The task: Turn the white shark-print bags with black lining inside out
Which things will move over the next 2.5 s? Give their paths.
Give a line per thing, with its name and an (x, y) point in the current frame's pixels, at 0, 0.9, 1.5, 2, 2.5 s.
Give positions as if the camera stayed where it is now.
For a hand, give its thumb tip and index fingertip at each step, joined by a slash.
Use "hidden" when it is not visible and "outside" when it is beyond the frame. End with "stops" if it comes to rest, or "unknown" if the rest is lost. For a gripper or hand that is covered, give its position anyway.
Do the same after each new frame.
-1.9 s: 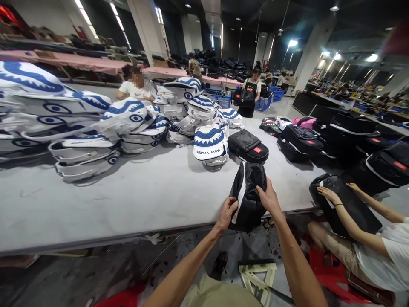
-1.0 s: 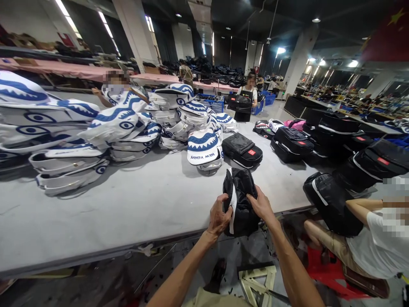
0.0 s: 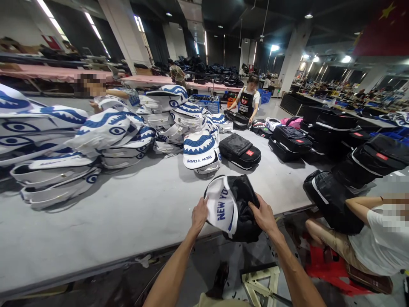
white NEW YORK bag with black lining out: (233, 207) (230, 213) (233, 217) (235, 224) (235, 225)
left hand: (203, 204)/(206, 204) (211, 192)/(207, 189) (199, 211)/(201, 215) (204, 216)/(207, 219) (207, 218)/(211, 222)
right hand: (250, 203)/(250, 193) (249, 201)/(251, 190) (260, 194)/(262, 184) (255, 197)/(257, 186) (255, 198)/(257, 187)

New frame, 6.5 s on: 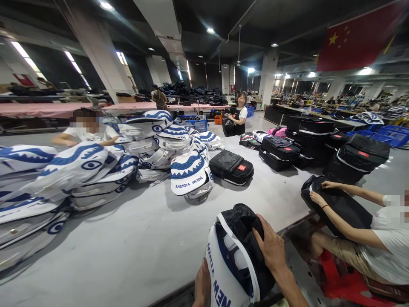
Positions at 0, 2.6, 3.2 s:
white NEW YORK bag with black lining out: (238, 258) (246, 248) outside
left hand: (205, 256)/(212, 260) (238, 276)/(243, 275) outside
right hand: (256, 229)/(257, 214) (260, 253)/(264, 236) outside

